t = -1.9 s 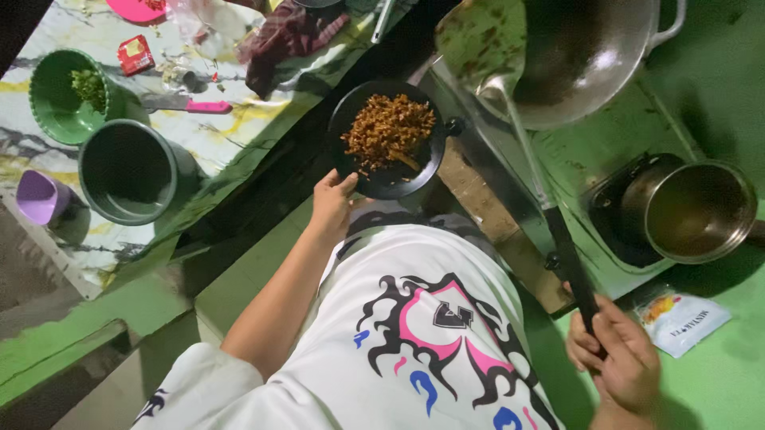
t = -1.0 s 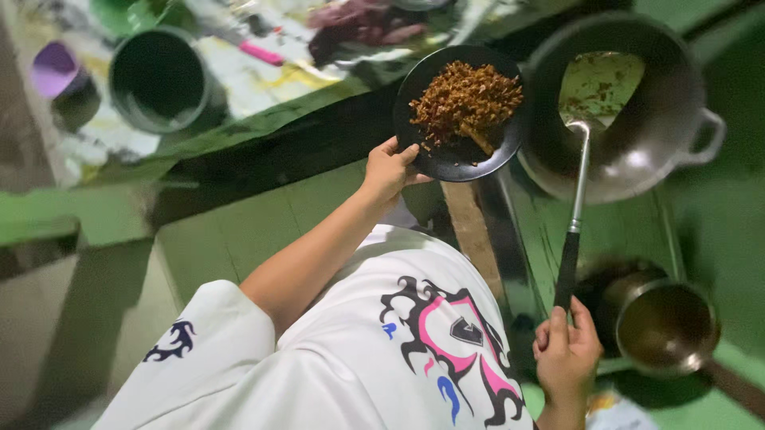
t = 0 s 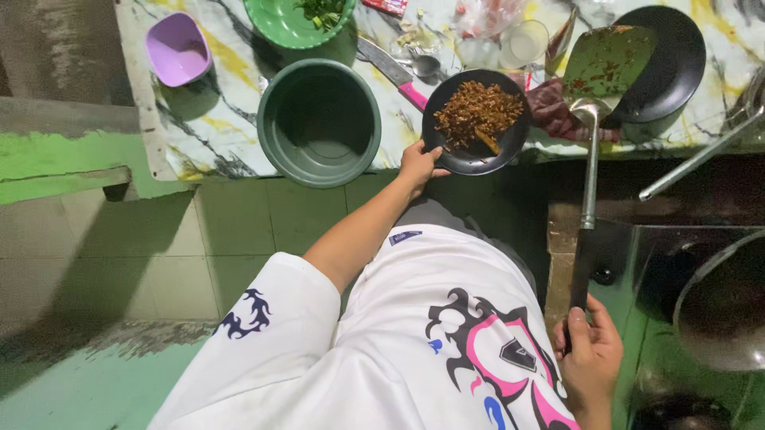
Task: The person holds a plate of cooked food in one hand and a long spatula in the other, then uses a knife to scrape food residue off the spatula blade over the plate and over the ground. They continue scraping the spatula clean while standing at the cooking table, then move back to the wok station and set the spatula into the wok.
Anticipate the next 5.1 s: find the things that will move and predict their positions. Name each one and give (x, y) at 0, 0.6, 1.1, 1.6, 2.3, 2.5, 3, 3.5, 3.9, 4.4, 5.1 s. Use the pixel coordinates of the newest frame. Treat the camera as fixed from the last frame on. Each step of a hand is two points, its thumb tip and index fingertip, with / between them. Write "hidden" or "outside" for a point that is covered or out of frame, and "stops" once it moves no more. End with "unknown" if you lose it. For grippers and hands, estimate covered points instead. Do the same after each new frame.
small black plate of fried food: (477, 122) (453, 124) (459, 119) (478, 123) (472, 127) (452, 126) stops
long metal spatula with black handle: (591, 191) (592, 182) (592, 178) (593, 175) (581, 178) (579, 178) (533, 176) (536, 166) (524, 163) (501, 172) (429, 174)
knife with pink handle: (398, 79) (398, 79) (398, 79) (398, 79) (398, 79) (398, 79) (398, 79) (383, 64) (374, 85) (429, 150) (461, 195)
left hand: (450, 136)/(454, 130) (431, 149)/(429, 132) (439, 141)/(436, 134) (460, 144)/(459, 135) (450, 156)/(449, 160) (434, 155)/(434, 162) (402, 87)/(379, 87) (404, 82)/(378, 81) (391, 91)/(375, 91) (431, 158)/(439, 171) (443, 232)/(448, 226)
right hand: (573, 311)/(571, 294) (575, 305)/(577, 284) (576, 301)/(576, 281) (576, 296)/(576, 276) (564, 299)/(567, 278) (559, 297)/(560, 275) (524, 257)/(536, 239) (521, 220)/(532, 208) (526, 224)/(532, 212) (519, 240)/(507, 228) (457, 250)/(455, 247)

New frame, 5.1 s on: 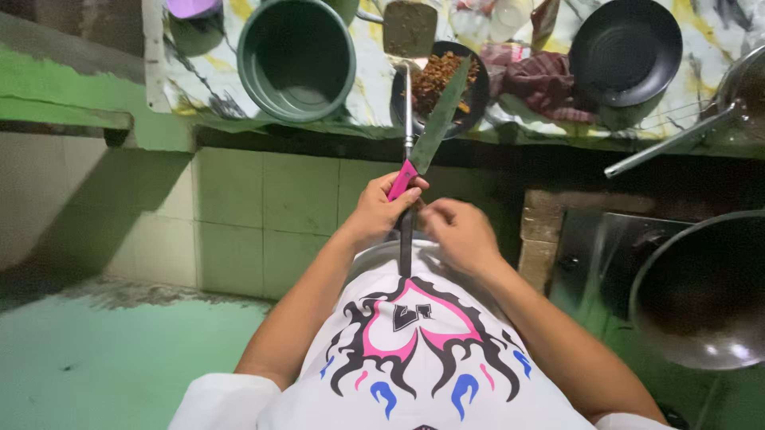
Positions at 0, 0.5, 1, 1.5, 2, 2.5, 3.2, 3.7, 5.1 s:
long metal spatula with black handle: (409, 134) (407, 145) (392, 150) (392, 158) (391, 161) (393, 164) (390, 167) stops
knife with pink handle: (429, 137) (393, 143) (513, 98) (484, 114) (456, 109) (470, 103) (468, 115) (474, 118) (481, 118)
left hand: (415, 192)/(422, 189) (398, 197)/(402, 192) (376, 191)/(382, 197) (366, 213)/(372, 219) (368, 213)/(376, 221) (366, 218)/(374, 226) stops
right hand: (426, 210)/(426, 211) (412, 161)/(411, 168) (541, 103)/(529, 104) (473, 161)/(469, 128) (461, 158)/(458, 134) (470, 147)/(466, 131) (467, 159)/(463, 140) (471, 164)/(468, 143) (479, 162)/(477, 141)

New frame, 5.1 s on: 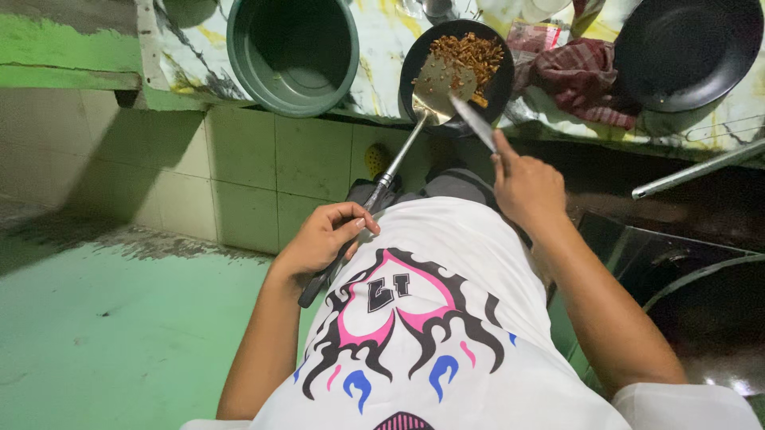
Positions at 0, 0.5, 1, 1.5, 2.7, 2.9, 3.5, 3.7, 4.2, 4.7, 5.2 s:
long metal spatula with black handle: (392, 168) (393, 174) (391, 174) (393, 177) (400, 181) stops
knife with pink handle: (491, 141) (499, 129) (497, 134) (488, 136) (464, 150) (480, 131) (474, 128) (471, 125) (467, 130) (462, 127) (461, 125)
left hand: (365, 222)/(373, 230) (368, 225)/(375, 235) (364, 228)/(371, 236) (367, 228)/(374, 238) (374, 232)/(380, 241) stops
right hand: (494, 159)/(495, 133) (499, 145)/(500, 121) (497, 153)/(498, 129) (488, 151)/(488, 126) (470, 165)/(466, 140) (479, 145)/(479, 121) (473, 141)/(475, 118) (470, 140)/(474, 116) (467, 147)/(469, 121) (465, 142)/(467, 115) (465, 141)/(467, 112)

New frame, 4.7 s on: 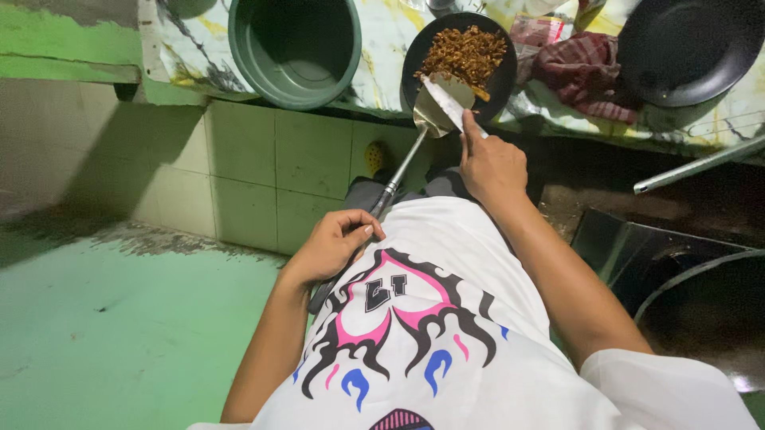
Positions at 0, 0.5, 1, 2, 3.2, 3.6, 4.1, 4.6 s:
knife with pink handle: (463, 122) (462, 120) (455, 124) (479, 107) (484, 115) (468, 119) (484, 124) (486, 125)
right hand: (466, 137)/(468, 110) (466, 136)/(468, 107) (458, 143)/(458, 114) (476, 126)/(481, 95) (477, 137)/(482, 108) (470, 141)/(471, 111) (483, 146)/(485, 117) (484, 147)/(486, 119)

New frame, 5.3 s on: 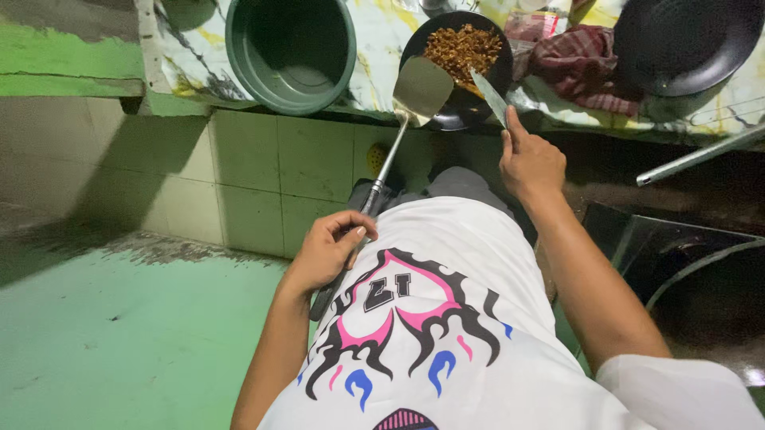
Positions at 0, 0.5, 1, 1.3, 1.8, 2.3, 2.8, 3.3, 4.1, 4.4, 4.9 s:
long metal spatula with black handle: (381, 176) (377, 154) (383, 171) (390, 178) (382, 174) (382, 171) (381, 167) (378, 170) (378, 166) (374, 174) (336, 195)
knife with pink handle: (504, 117) (517, 110) (474, 130) (481, 120) (467, 124) (479, 129) (473, 129) (474, 129) (465, 132) (466, 121) (391, 110)
left hand: (365, 230)/(376, 231) (358, 225)/(349, 190) (354, 220)/(349, 207) (358, 226)/(354, 213) (356, 222)/(350, 210) (356, 222)/(352, 211) (355, 220)/(349, 208) (354, 219)/(348, 208) (352, 221)/(347, 210) (350, 227)/(344, 222) (336, 247)/(330, 238)
right hand: (503, 134)/(506, 108) (518, 133)/(521, 108) (479, 149)/(475, 125) (484, 136)/(482, 114) (481, 139)/(477, 117) (483, 143)/(481, 123) (482, 146)/(478, 125) (479, 146)/(475, 126) (472, 149)/(468, 123) (477, 145)/(471, 114) (411, 127)/(391, 96)

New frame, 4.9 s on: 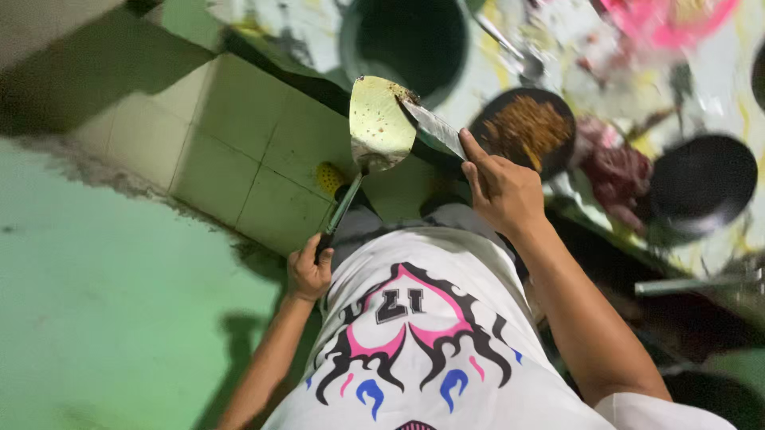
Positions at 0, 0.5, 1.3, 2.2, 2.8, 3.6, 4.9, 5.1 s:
long metal spatula with black handle: (350, 195) (237, 179) (156, 70) (127, 19) (126, 18) (125, 22) (114, 29) (115, 26)
knife with pink handle: (457, 143) (259, 95) outside outside outside outside outside outside
left hand: (332, 246)/(325, 234) (241, 220)/(247, 240) (156, 120)/(172, 141) (123, 77)/(130, 97) (123, 71)/(131, 92) (115, 77)/(122, 100) (110, 86)/(113, 105) (110, 83)/(111, 105)
right hand: (467, 166)/(463, 131) (279, 112)/(256, 81) outside outside outside outside outside outside

